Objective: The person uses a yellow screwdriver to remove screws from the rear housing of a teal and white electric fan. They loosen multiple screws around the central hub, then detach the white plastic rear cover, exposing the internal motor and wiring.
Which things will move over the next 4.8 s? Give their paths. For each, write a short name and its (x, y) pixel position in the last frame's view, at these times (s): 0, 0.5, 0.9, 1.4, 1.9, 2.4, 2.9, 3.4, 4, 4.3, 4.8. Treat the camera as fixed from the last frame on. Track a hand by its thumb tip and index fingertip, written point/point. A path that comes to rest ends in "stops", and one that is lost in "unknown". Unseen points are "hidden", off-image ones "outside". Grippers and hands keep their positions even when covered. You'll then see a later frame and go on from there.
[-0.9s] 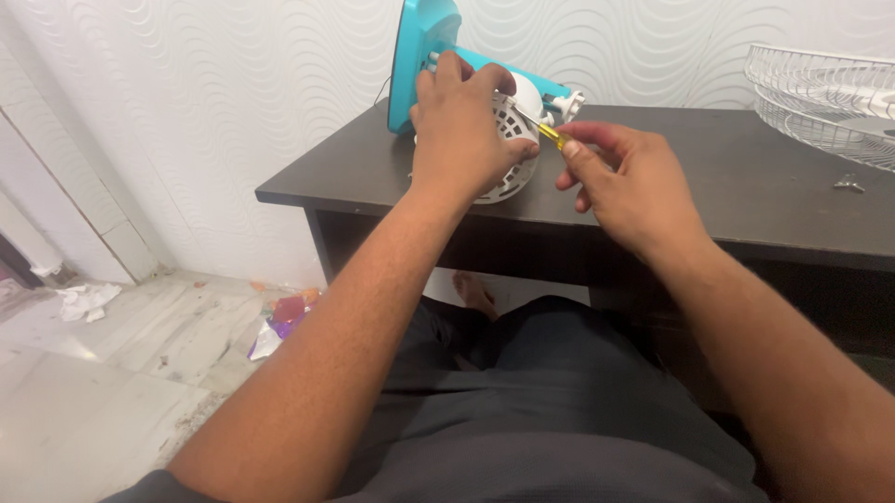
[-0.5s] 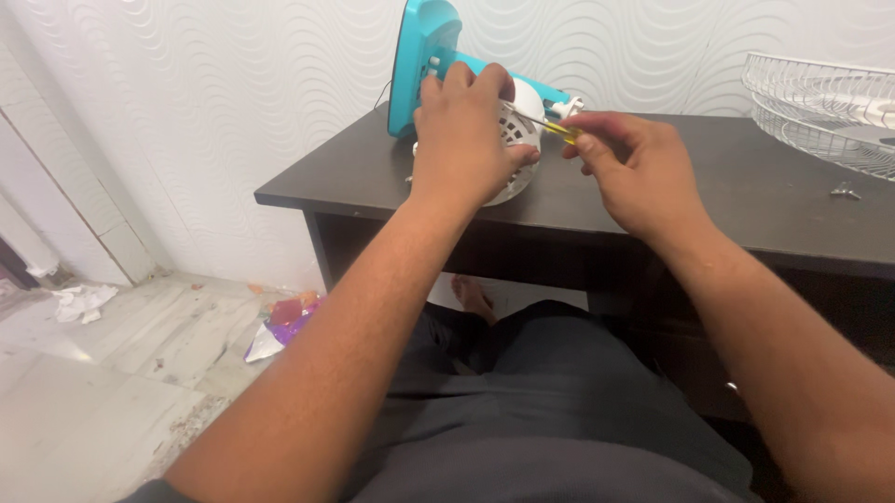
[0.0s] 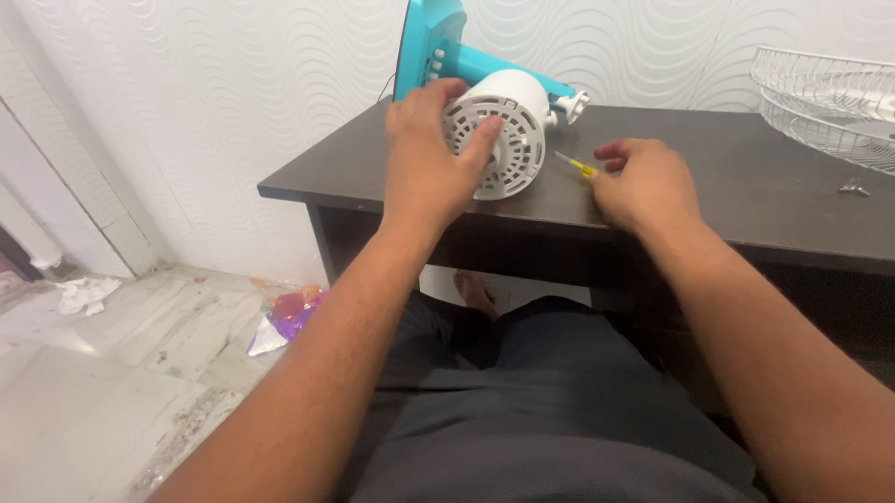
round white slotted plastic cover: (495, 148) (502, 149) (520, 147) (527, 154) (532, 155) (542, 164) (551, 162) (563, 154) (617, 95) (650, 106) (692, 132)
fan motor in white housing: (509, 101) (515, 101) (522, 94) (528, 128) stops
left hand: (494, 126)/(459, 91) (471, 137)/(455, 117) (487, 137)/(473, 123) (491, 151)/(479, 127) (494, 155)/(485, 130) (501, 169)/(494, 147) (507, 175)/(497, 152) (480, 131)/(499, 172) (501, 172)/(500, 170) (502, 177)/(500, 178) (506, 180)/(503, 177)
right hand: (600, 178)/(604, 154) (493, 178)/(559, 113) (503, 192)/(569, 102) (524, 169)/(573, 106) (528, 155)/(563, 112) (546, 157)/(562, 127) (572, 135)/(568, 119) (593, 123)/(576, 114) (647, 104)/(644, 90) (650, 132)/(670, 104) (679, 135)/(719, 133)

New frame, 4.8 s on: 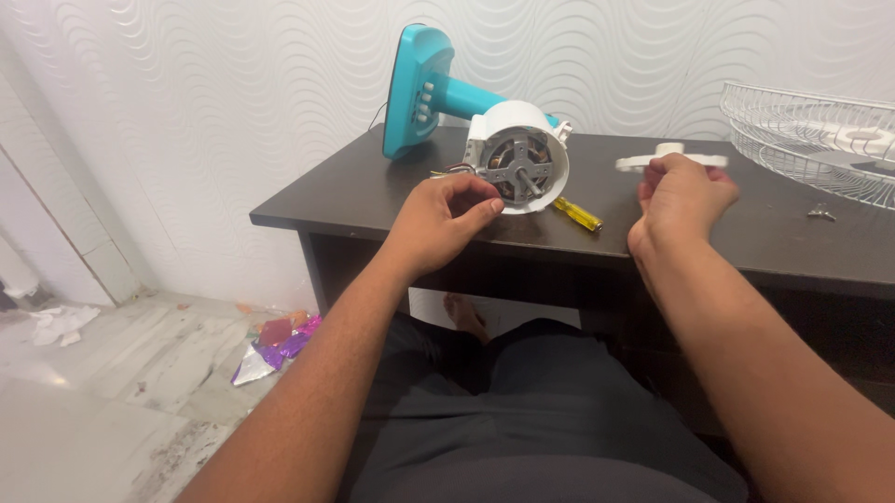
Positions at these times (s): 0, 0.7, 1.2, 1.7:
round white slotted plastic cover: (671, 161) (695, 128) (691, 164) (690, 177)
right hand: (659, 164)/(696, 163) (616, 159)/(617, 137) (603, 166)/(606, 152) (595, 163)/(589, 175)

